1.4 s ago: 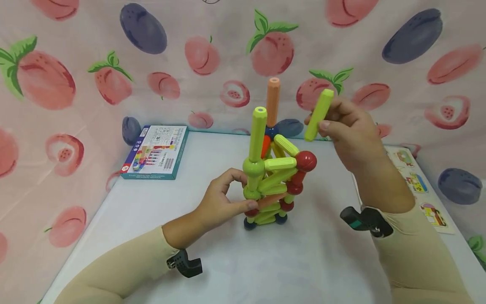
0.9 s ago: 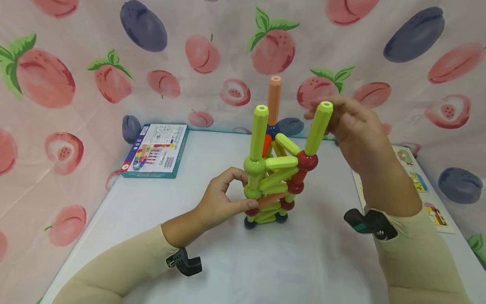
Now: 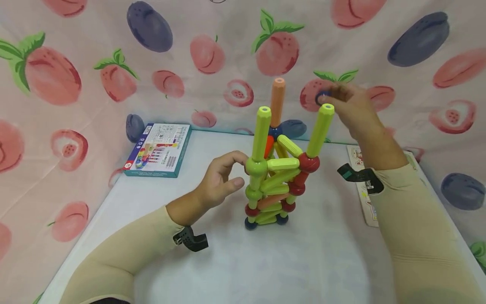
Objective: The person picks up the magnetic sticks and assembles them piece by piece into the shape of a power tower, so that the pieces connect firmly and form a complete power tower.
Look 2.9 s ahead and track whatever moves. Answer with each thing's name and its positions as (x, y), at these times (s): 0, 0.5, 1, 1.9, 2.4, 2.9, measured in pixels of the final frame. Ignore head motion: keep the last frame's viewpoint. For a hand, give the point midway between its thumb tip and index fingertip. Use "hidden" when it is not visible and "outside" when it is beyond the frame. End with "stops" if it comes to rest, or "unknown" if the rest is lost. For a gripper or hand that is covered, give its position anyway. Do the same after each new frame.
lime green magnetic stick: (320, 131) (320, 131) (320, 131) (306, 128) (304, 129) (303, 131)
dark blue magnetic ball: (323, 97) (283, 67) (284, 68) (304, 90) (296, 94) (296, 94)
orange magnetic stick: (277, 103) (277, 103) (277, 103) (287, 113) hidden hidden
lime green magnetic stick: (261, 133) (261, 133) (261, 133) (261, 133) (274, 131) (273, 133)
left hand: (249, 174) (257, 178) (247, 109) (287, 107) (272, 139) (242, 155)
right hand: (322, 97) (280, 67) (330, 103) (304, 128) (300, 130) (318, 151)

